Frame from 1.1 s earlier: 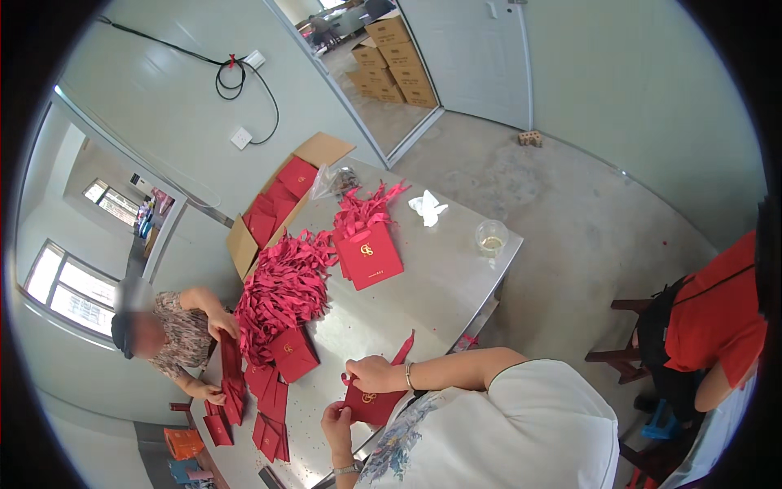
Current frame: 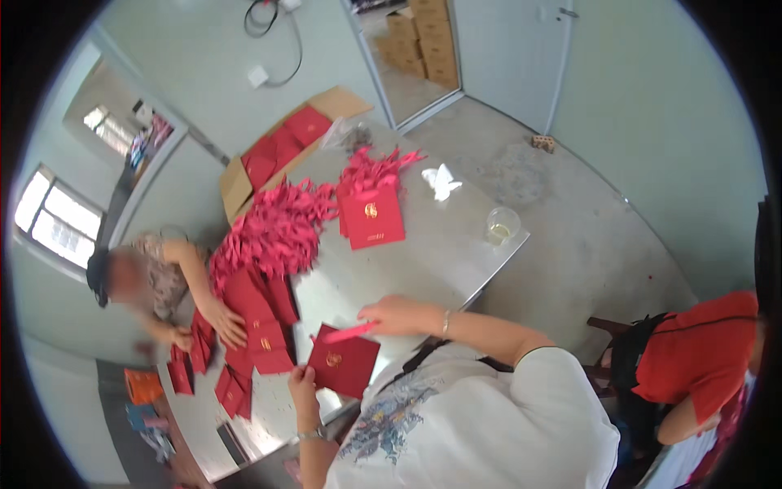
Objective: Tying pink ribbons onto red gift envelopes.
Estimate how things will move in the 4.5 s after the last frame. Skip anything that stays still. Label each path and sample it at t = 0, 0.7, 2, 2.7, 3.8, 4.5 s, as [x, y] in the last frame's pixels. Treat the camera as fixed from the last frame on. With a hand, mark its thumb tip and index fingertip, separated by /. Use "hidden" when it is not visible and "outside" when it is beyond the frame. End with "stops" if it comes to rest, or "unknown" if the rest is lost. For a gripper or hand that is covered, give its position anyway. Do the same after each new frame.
pink ribbon: [351, 331] [327, 339] [342, 328] stops
left hand: [310, 366]/[313, 365] [328, 361]/[329, 353] [334, 365]/[332, 357] [335, 363]/[332, 357] [333, 360]/[331, 357] [328, 361]/[332, 355]
right hand: [371, 330]/[362, 318] [338, 341]/[335, 345] [335, 358]/[342, 356] [338, 356]/[343, 355] [337, 356]/[343, 354] [335, 363]/[340, 360]

